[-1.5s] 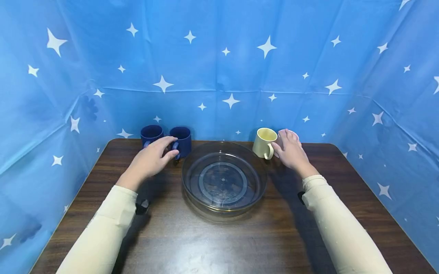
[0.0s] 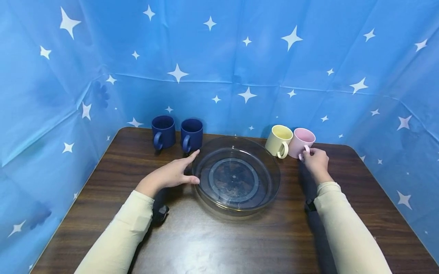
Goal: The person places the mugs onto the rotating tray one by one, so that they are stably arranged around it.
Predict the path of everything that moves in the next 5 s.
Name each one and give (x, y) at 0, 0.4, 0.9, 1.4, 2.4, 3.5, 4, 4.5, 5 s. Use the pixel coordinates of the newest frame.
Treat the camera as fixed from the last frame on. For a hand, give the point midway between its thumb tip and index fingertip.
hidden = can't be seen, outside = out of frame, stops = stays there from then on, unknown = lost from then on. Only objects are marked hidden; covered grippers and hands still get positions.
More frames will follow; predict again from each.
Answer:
pink mug: (301, 143) (301, 143) (302, 144) (303, 143) (305, 140) (307, 135) (309, 132) (310, 129) (310, 128)
right hand: (294, 150) (294, 151) (295, 153) (298, 153) (301, 149) (306, 145) (308, 142) (310, 140) (310, 138)

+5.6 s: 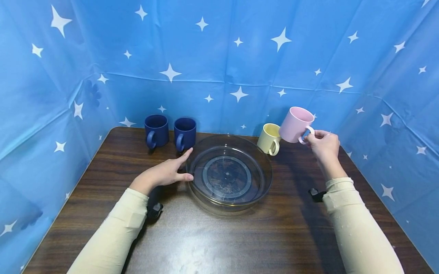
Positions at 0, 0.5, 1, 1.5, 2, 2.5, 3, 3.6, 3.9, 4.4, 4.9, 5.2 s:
pink mug: (296, 125) (292, 124) (287, 124) (282, 123) (276, 122) (272, 122) (268, 123) (260, 125) (256, 125) (249, 128) (241, 130) (237, 133)
right hand: (298, 134) (296, 134) (291, 133) (285, 134) (281, 132) (277, 134) (273, 134) (267, 136) (263, 136) (257, 137) (249, 140) (247, 142)

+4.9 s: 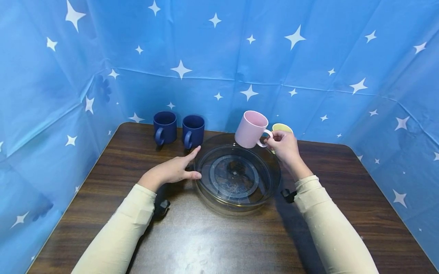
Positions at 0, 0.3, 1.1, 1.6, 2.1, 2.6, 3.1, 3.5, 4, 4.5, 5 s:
pink mug: (251, 129) (247, 132) (236, 144) (233, 146) stops
right hand: (258, 140) (256, 142) (246, 148) (244, 150) (243, 149) (245, 149) (269, 137) (283, 143) (273, 146) stops

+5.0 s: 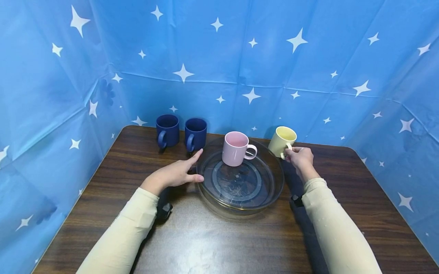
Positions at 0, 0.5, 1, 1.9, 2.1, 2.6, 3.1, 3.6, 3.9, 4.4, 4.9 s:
yellow mug: (282, 142) (283, 141) (284, 140) (282, 137) (283, 136) (283, 134) (286, 132) (285, 131) (283, 131) (279, 132) (279, 134)
right hand: (277, 149) (279, 148) (280, 147) (279, 144) (279, 144) (280, 142) (284, 139) (283, 139) (281, 139) (278, 140) (278, 142)

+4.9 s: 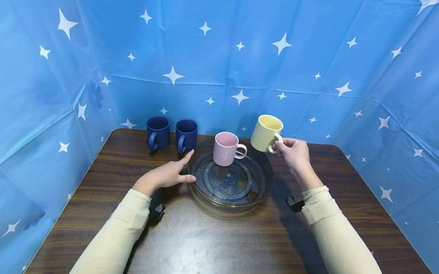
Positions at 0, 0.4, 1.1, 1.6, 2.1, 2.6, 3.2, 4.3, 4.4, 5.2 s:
yellow mug: (267, 133) (265, 136) (262, 142) (260, 148) (256, 156) (251, 162) (248, 164) (246, 161) stops
right hand: (267, 141) (266, 144) (264, 150) (263, 157) (257, 164) (253, 168) (248, 176) (242, 173) (242, 173) (246, 169)

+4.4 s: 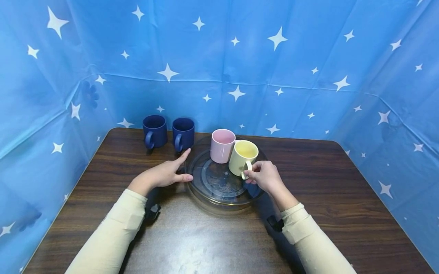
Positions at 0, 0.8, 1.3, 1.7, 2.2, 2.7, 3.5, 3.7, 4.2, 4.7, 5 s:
right hand: (239, 170) (243, 167) (254, 164) stops

